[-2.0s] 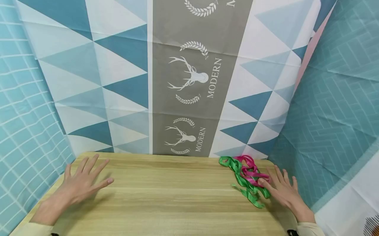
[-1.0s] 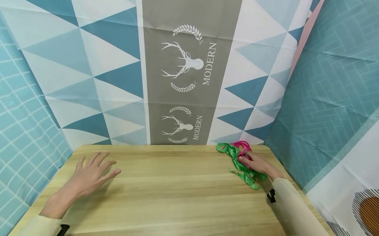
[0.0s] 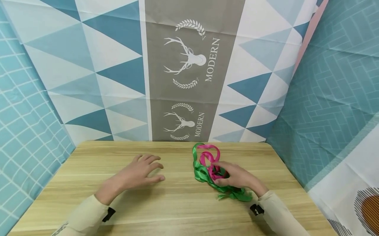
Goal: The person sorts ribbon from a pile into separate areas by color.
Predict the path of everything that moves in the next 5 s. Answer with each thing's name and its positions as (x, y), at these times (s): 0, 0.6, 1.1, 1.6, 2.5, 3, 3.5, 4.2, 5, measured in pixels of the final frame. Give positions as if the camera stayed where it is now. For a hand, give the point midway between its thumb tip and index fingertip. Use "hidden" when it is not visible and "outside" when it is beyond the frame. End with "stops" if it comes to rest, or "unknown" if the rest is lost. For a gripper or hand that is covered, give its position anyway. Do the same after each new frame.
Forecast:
pink satin ribbon: (214, 172) (216, 173) (216, 163) (225, 149) (207, 140) (196, 134) (183, 134) (178, 139) (175, 142)
left hand: (159, 174) (175, 177) (199, 158) (217, 148) (164, 144) (128, 137) (113, 137) (114, 145) (110, 144)
right hand: (212, 174) (217, 177) (218, 157) (232, 148) (261, 137) (257, 133) (245, 135) (236, 136) (229, 144)

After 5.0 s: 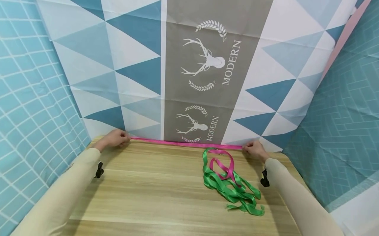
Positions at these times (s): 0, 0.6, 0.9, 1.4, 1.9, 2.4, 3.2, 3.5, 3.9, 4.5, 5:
pink satin ribbon: (224, 167) (224, 167) (224, 167) (224, 167) (224, 167) (225, 169) (225, 174) (215, 166) (210, 165) (200, 157) (198, 151)
left hand: (122, 141) (122, 141) (113, 135) (115, 130) (153, 151) (160, 163) (204, 167) (206, 171) (194, 165) (160, 155) (143, 147)
right hand: (242, 150) (244, 154) (251, 153) (248, 153) (233, 166) (225, 165) (218, 165) (218, 167) (217, 167) (231, 164) (246, 158)

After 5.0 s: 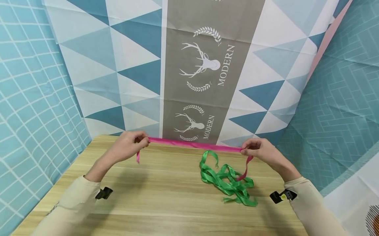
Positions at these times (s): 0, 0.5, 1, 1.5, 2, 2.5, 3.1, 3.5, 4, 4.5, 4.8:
pink satin ribbon: (197, 146) (196, 141) (193, 143) (189, 144) stops
green satin ribbon: (229, 184) (229, 184) (229, 184) (229, 184) (229, 184) (229, 184) (229, 184) (229, 184) (218, 178) (211, 180) (209, 177)
left hand: (145, 142) (130, 137) (126, 139) (124, 143) (125, 143) (125, 142) (135, 129) (155, 154) (163, 166) (182, 174) (204, 179)
right hand: (240, 152) (252, 148) (252, 147) (243, 147) (240, 154) (241, 155) (249, 145) (236, 160) (211, 173) (208, 184) (209, 182)

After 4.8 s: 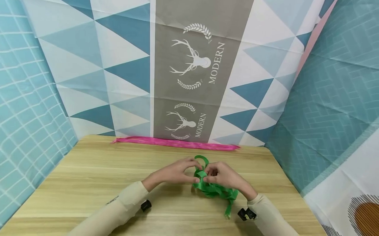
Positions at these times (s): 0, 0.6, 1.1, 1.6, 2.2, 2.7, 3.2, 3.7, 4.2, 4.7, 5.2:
green satin ribbon: (201, 176) (200, 177) (197, 167) (191, 158) (189, 154) (198, 177) (204, 165) (191, 150) (185, 141) (179, 152) (180, 151)
left hand: (196, 178) (190, 179) (171, 173) (146, 162) (122, 145) (142, 145) (200, 170) (168, 155) (136, 142) (117, 151) (116, 151)
right hand: (201, 181) (202, 181) (215, 170) (232, 161) (245, 155) (227, 156) (210, 158) (223, 149) (229, 147) (229, 155) (231, 155)

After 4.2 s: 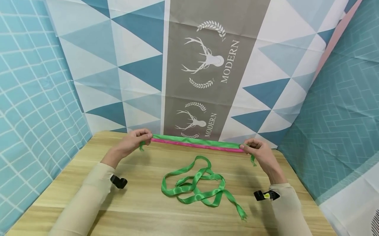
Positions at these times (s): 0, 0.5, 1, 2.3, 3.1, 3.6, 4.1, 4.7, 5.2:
green satin ribbon: (195, 141) (189, 151) (190, 151) (183, 162) stops
green satin ribbon: (187, 178) (187, 178) (187, 178) (187, 178) (189, 185) (191, 185) (193, 176) (191, 155) (187, 158)
left hand: (147, 139) (128, 148) (128, 147) (145, 148) (176, 196) (182, 192) (176, 183) (146, 158) (133, 154)
right hand: (240, 148) (239, 156) (242, 157) (232, 159) (209, 177) (190, 189) (203, 176) (227, 156) (234, 159)

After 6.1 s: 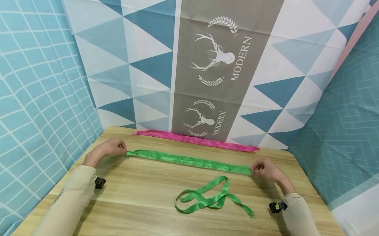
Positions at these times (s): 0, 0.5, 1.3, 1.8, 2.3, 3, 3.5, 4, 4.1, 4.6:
green satin ribbon: (207, 197) (207, 197) (207, 197) (207, 197) (209, 200) (203, 195) (204, 191) (202, 176) (203, 172) (203, 162)
left hand: (120, 154) (117, 153) (132, 138) (177, 174) (182, 197) (192, 189) (191, 186) (175, 175) (172, 171) (154, 158)
right hand: (251, 173) (255, 175) (263, 157) (244, 163) (213, 187) (199, 193) (198, 188) (213, 175) (217, 172) (233, 163)

